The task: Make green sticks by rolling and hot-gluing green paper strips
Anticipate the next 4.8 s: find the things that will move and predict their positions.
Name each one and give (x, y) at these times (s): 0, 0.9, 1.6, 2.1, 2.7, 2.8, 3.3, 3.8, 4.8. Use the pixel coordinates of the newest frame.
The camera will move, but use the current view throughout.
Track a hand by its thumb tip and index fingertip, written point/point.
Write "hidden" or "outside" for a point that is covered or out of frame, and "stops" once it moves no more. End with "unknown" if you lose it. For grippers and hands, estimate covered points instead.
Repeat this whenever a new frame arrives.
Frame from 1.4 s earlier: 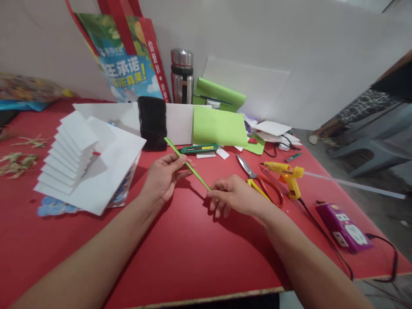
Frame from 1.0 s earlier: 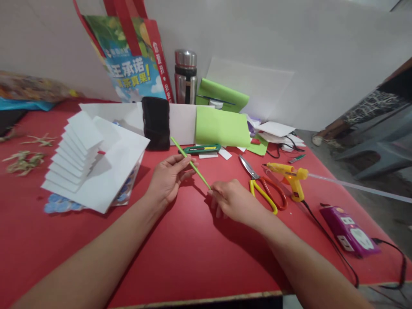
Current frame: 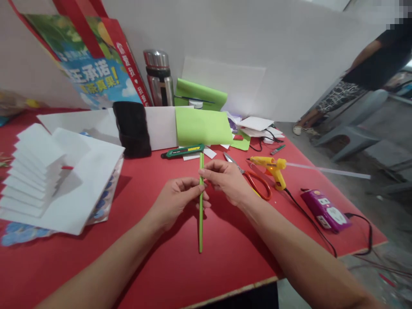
rolled green paper stick: (202, 203) (198, 208) (179, 172) (179, 172) (179, 171) (180, 172) (180, 168) (199, 196) (189, 191)
left hand: (211, 187)/(207, 193) (209, 187)/(205, 192) (183, 165)/(176, 167) (182, 166)/(177, 168) (181, 164)/(178, 166) (177, 163)/(174, 166) (186, 169)/(181, 172) (206, 185)/(199, 189) (195, 180)/(188, 182)
right hand: (197, 170)/(203, 174) (197, 173)/(204, 173) (181, 186)/(184, 196) (189, 187)/(185, 194) (186, 184)/(188, 195) (189, 185)/(188, 197) (190, 186)/(186, 192) (195, 169)/(200, 172) unknown

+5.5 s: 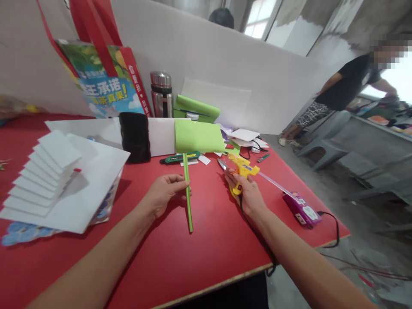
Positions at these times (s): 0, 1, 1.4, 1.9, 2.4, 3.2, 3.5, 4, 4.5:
yellow hot glue gun: (243, 168) (220, 161) (217, 164) (217, 164) (217, 164) (214, 167) (215, 166) (215, 165) (213, 169)
left hand: (193, 183)/(186, 185) (194, 187)/(188, 183) (194, 186)/(189, 183) (194, 186)/(187, 176) (195, 186)/(188, 176) (193, 184)/(186, 175) (193, 186)/(186, 176) (194, 186)/(187, 176) (192, 184)/(185, 173)
right hand: (231, 173)/(233, 172) (211, 166)/(210, 174) (210, 169)/(209, 180) (210, 169)/(210, 181) (210, 169)/(211, 184) (207, 172)/(212, 186) (208, 171)/(212, 184) (208, 171)/(212, 184) (206, 174)/(210, 187)

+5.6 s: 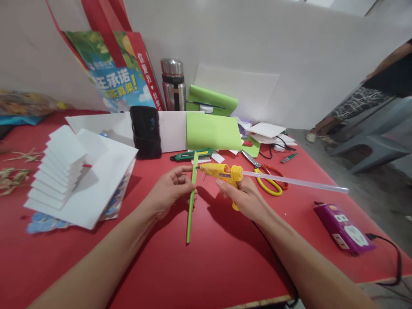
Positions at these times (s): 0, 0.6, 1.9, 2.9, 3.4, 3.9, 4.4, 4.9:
right hand: (217, 180)/(226, 194) (218, 180)/(228, 194) (218, 180)/(229, 194) (217, 184)/(226, 197) (217, 184)/(220, 194) (218, 183)/(222, 193) (216, 186)/(209, 185) (217, 185)/(216, 192)

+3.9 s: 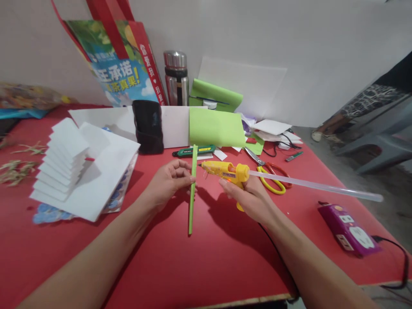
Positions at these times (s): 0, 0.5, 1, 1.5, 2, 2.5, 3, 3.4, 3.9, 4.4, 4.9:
rolled green paper stick: (192, 189) (192, 187) (193, 187) (193, 186) (191, 186) (191, 189) (191, 188) (189, 186) (190, 189) (184, 184) (184, 184)
yellow hot glue gun: (230, 173) (228, 175) (229, 174) (228, 177) (226, 180) (228, 178) (227, 179) (226, 181) (227, 176) (237, 159) (226, 178)
left hand: (199, 178)/(190, 171) (198, 176)/(189, 169) (199, 178)/(190, 170) (198, 179)/(190, 178) (194, 178)/(186, 177) (195, 181)/(188, 179) (194, 179)/(187, 179) (193, 178)/(185, 177) (195, 180)/(188, 179) (188, 174)/(181, 173) (186, 175)/(180, 172)
right hand: (220, 180)/(224, 190) (217, 183)/(210, 181) (218, 182)/(217, 189) (217, 186)/(217, 194) (214, 189)/(214, 195) (217, 186)/(221, 198) (215, 188)/(218, 199) (214, 190)/(206, 187) (215, 185)/(213, 189) (225, 160)/(220, 179) (218, 180)/(218, 198)

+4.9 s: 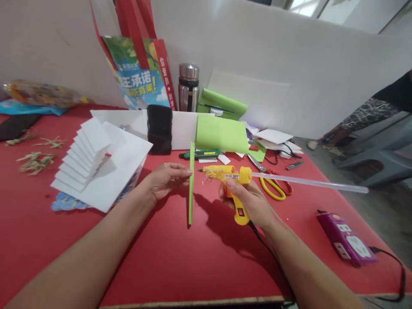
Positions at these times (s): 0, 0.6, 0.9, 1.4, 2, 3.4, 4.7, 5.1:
yellow hot glue gun: (232, 178) (228, 180) (227, 181) (228, 181) (227, 182) (227, 184) (223, 197) (231, 190)
right hand: (225, 178)/(223, 197) (219, 181)/(219, 198) (217, 183)/(220, 201) (217, 183)/(221, 201) (217, 186)/(222, 206) (216, 188)/(224, 208) (213, 208)/(216, 219) (221, 197)/(231, 216)

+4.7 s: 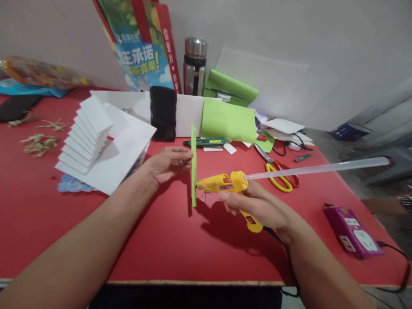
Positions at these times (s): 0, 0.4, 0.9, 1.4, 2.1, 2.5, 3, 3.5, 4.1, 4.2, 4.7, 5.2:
yellow hot glue gun: (229, 185) (237, 177) (233, 180) (234, 180) (232, 192) (237, 182) (234, 192) (233, 193) (237, 183) (237, 183) (235, 190) (236, 188)
right hand: (218, 195)/(221, 206) (227, 183)/(236, 204) (222, 187)/(231, 204) (223, 188)/(232, 206) (222, 206)/(230, 216) (225, 192)/(235, 209) (223, 208)/(220, 216) (223, 208)/(213, 212) (226, 193)/(226, 206) (226, 195)/(229, 208) (224, 205)/(214, 208) (225, 202)/(220, 207)

